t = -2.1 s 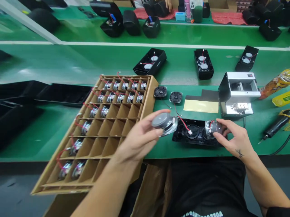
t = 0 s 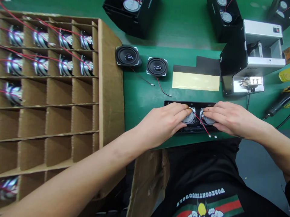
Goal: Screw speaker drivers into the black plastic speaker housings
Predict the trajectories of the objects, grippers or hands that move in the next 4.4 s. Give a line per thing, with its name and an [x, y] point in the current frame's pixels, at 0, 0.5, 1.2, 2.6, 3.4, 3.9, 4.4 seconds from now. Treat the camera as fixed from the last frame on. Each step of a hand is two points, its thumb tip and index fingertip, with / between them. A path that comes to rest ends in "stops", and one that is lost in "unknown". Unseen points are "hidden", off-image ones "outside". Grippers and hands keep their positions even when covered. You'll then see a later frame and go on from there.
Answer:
black electric screwdriver with yellow cord: [279, 104] [279, 104] [279, 104] outside outside outside hidden
black plastic speaker housing: [196, 118] [196, 118] [196, 118] [193, 114] [198, 113] stops
black speaker driver with red wire: [188, 116] [189, 116] [189, 116] hidden [199, 112] stops
black speaker driver with red wire: [208, 116] [208, 116] [208, 116] [205, 114] [212, 113] stops
left hand: [187, 122]/[192, 113] [187, 122]/[193, 114] [189, 121]/[192, 112] [205, 119]/[206, 108] [202, 123]/[211, 111] [202, 127]/[214, 112] [201, 126]/[213, 113]
right hand: [214, 122]/[204, 117] [213, 123]/[206, 117] [212, 122]/[205, 116] outside outside unknown

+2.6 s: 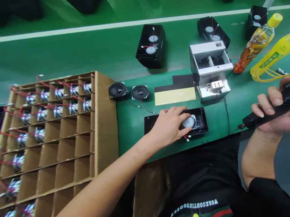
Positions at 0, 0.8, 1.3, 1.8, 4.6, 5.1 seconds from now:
black electric screwdriver with yellow cord: [270, 112] [255, 39] [255, 65] hidden hidden hidden
left hand: [189, 127]/[189, 116] [185, 132]/[192, 118] [186, 135]/[194, 119] stops
right hand: outside/[284, 80] [263, 29]/[218, 52] unknown

